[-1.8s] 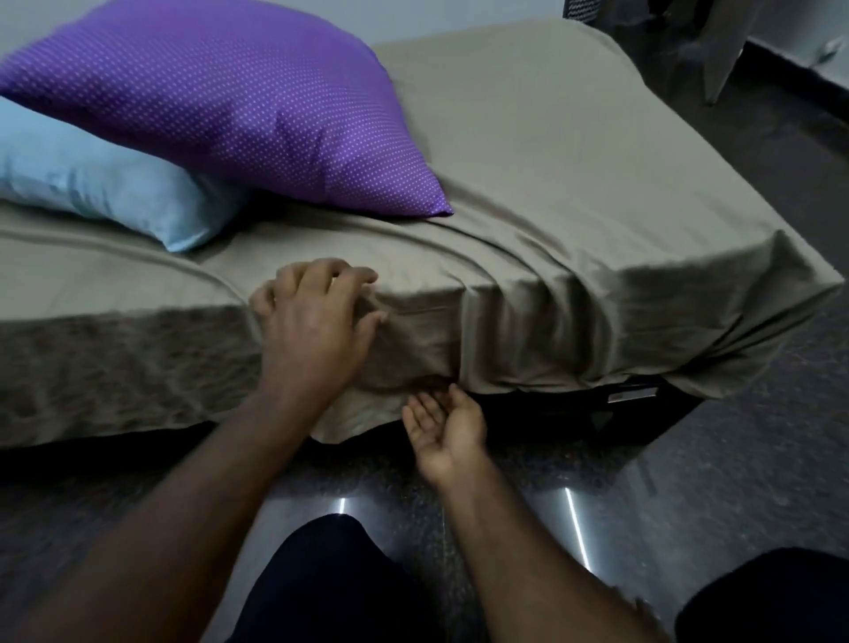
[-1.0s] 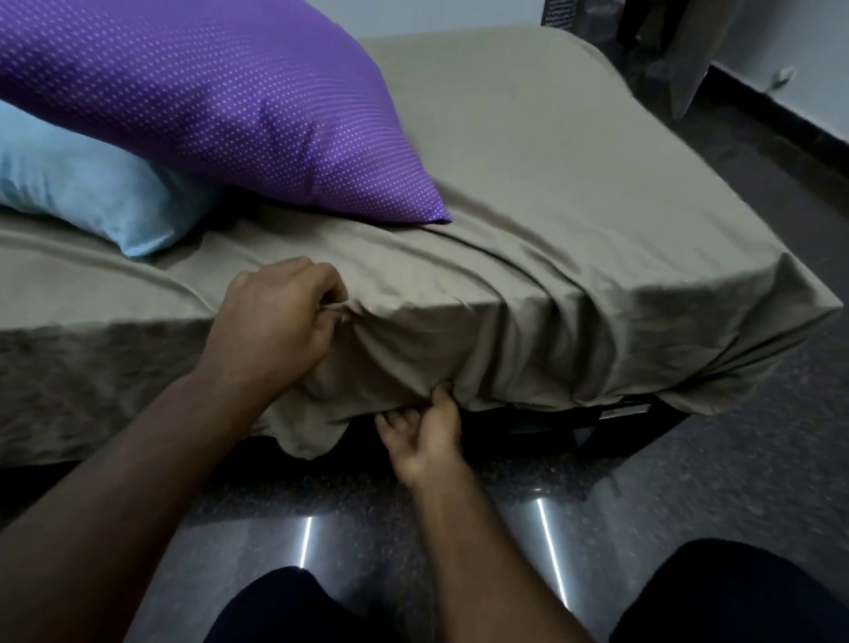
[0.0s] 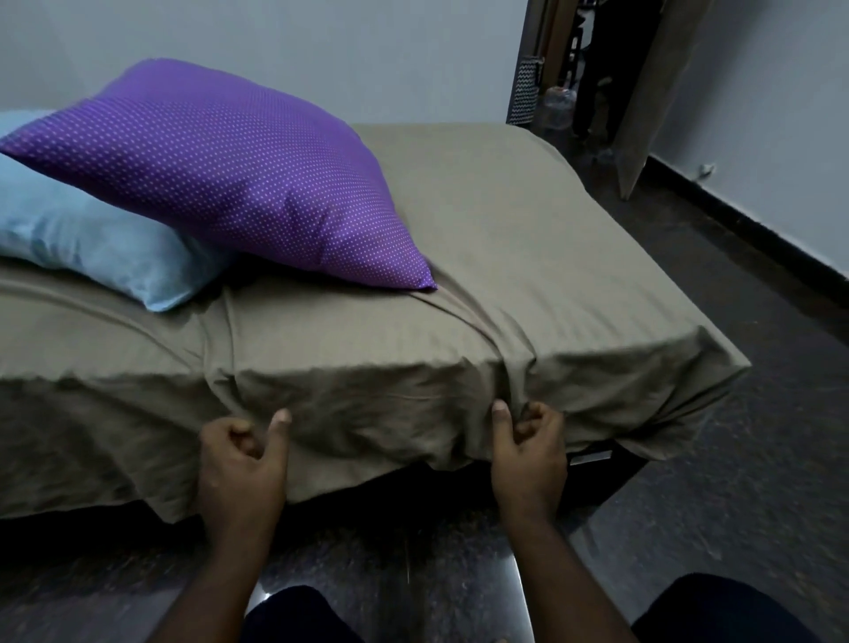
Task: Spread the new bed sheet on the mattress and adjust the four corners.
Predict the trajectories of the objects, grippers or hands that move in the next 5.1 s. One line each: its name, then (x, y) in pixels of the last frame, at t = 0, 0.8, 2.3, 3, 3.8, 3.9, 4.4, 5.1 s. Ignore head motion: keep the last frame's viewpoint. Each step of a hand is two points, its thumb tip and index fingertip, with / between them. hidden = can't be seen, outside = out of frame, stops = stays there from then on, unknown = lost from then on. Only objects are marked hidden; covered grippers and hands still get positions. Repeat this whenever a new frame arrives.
khaki bed sheet: (332, 325) (127, 198) (127, 198) (127, 198) (127, 198) (127, 198) (168, 258) (178, 295)
purple dotted pillow: (239, 172) (239, 172) (524, 199) stops
light blue pillow: (93, 239) (93, 239) (97, 161) (281, 41) (344, 120) stops
left hand: (279, 410)/(254, 435) (287, 213)/(273, 234) (107, 158)/(46, 187) (232, 21)/(249, 42) (240, 240)/(243, 232) (205, 281)/(212, 274) (122, 423)/(136, 411) (127, 469)/(105, 483)
right hand: (500, 405)/(525, 411) (417, 210)/(432, 240) (271, 121)/(286, 148) outside (335, 184)/(357, 187) (317, 235)/(325, 229) (327, 410)/(341, 411) (340, 422)/(327, 428)

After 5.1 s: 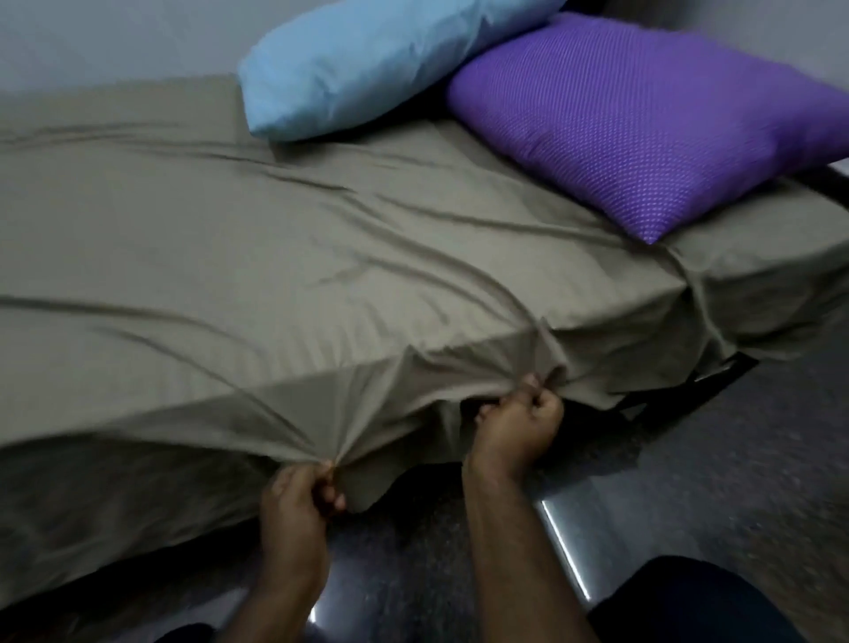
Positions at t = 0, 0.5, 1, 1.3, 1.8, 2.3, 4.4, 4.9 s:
khaki bed sheet: (279, 278) (276, 277) (377, 279) (407, 283) (426, 281) (417, 280) (236, 275) (226, 247)
left hand: (324, 468)/(330, 485) (347, 444)/(362, 460) (555, 366)/(563, 380) (572, 422)/(578, 432) (634, 341)/(639, 373) (596, 404)/(597, 434) (319, 385)/(301, 352) (284, 353)/(277, 350)
right hand: (528, 378)/(516, 387) (562, 359)/(563, 369) (645, 311)/(653, 326) (678, 386)/(676, 386) (704, 361)/(698, 368) (680, 323)/(675, 327) (408, 444)/(378, 453) unknown

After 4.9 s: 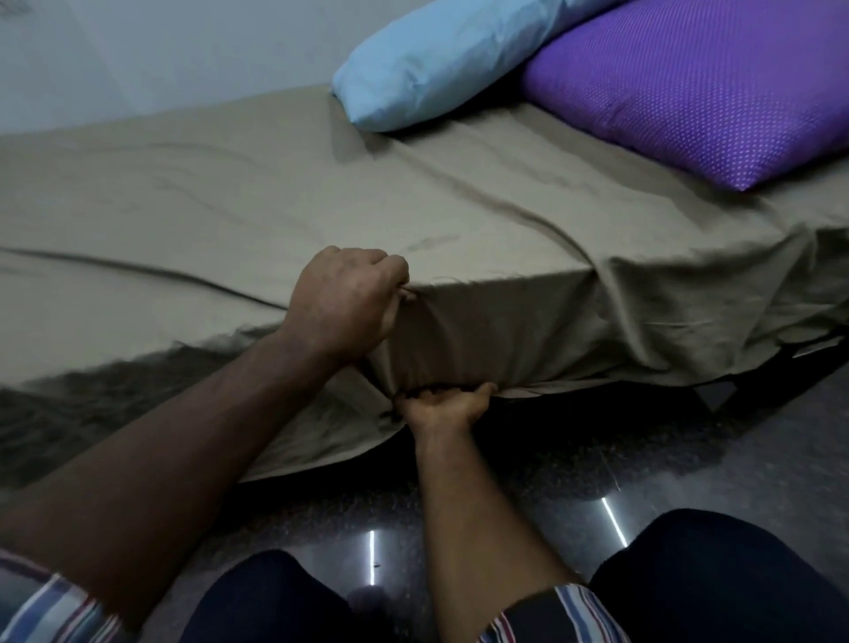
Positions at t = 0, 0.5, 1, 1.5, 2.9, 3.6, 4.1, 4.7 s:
khaki bed sheet: (332, 219) (348, 231) (325, 253) (307, 249) (191, 265) (144, 262) (164, 261) (131, 273)
left hand: (392, 287)/(386, 286) (377, 320)/(365, 310) (348, 429)/(364, 430) (294, 414)/(320, 405) (142, 437)/(146, 451) (71, 513)/(85, 501) (22, 420)/(39, 425) (73, 449)/(87, 449)

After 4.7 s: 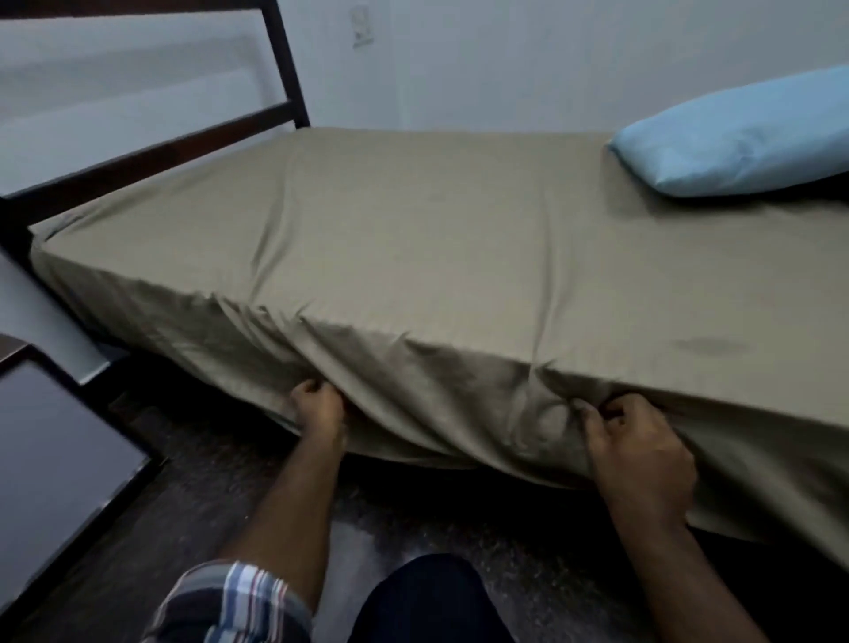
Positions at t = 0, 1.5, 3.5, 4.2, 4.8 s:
khaki bed sheet: (438, 265) (678, 314) (716, 295) (621, 294) (586, 282)
left hand: (329, 382)/(332, 385) (683, 558)/(709, 545) (773, 383)/(792, 421) (594, 359)/(607, 399) (573, 342)/(587, 361)
right hand: (585, 408)/(610, 423) (832, 555)/(841, 551) outside/(786, 464) (732, 511)/(667, 488) (709, 507)/(650, 471)

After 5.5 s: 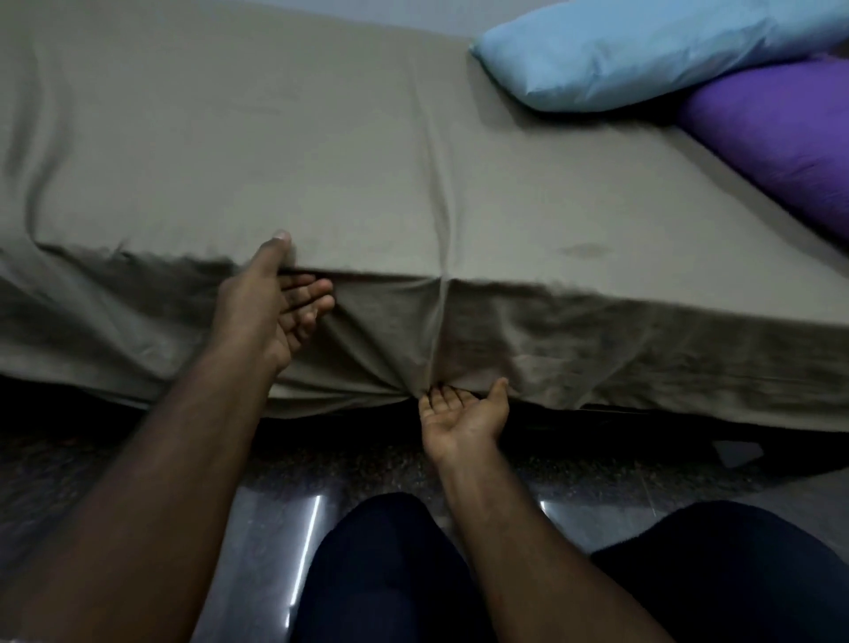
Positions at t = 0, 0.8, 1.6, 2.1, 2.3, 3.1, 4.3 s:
khaki bed sheet: (385, 199) (342, 185) (280, 169) (241, 166) (241, 163) (223, 156) (144, 149)
left hand: (290, 236)/(318, 279) (295, 267)/(293, 277) (287, 228)/(272, 254) (123, 224)/(166, 277) (137, 216)/(169, 264) (133, 215)/(124, 236) outside
right hand: (498, 375)/(447, 387) (405, 381)/(377, 365) (348, 367)/(328, 347) (284, 387)/(268, 378) (285, 379)/(274, 375) (264, 369)/(249, 361) (181, 338)/(152, 310)

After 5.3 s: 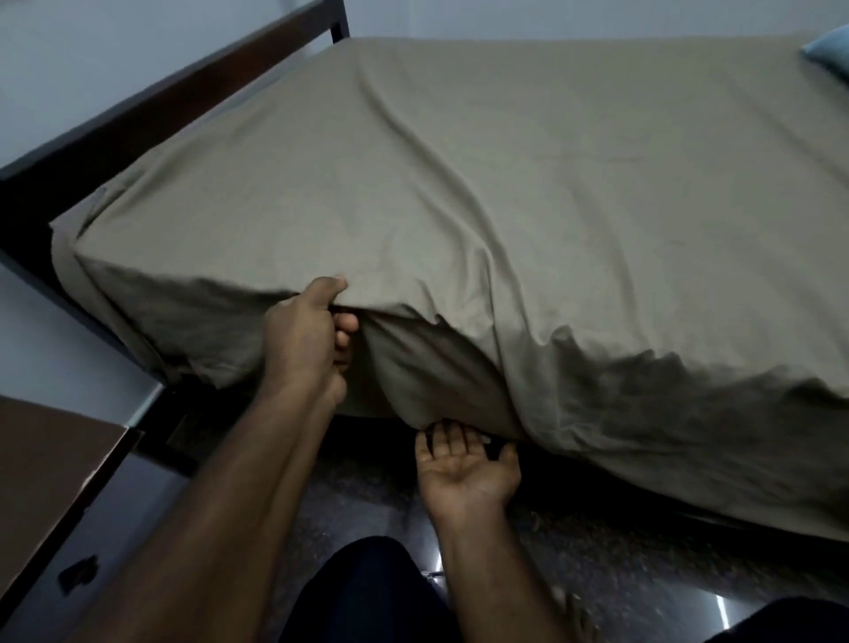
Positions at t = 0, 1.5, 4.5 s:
khaki bed sheet: (544, 225) (469, 224) (368, 199)
left hand: (344, 278)/(348, 294) (250, 258)/(246, 277) (151, 314)/(149, 323)
right hand: (502, 431)/(457, 412) (416, 394)/(381, 369) (94, 297)/(91, 263)

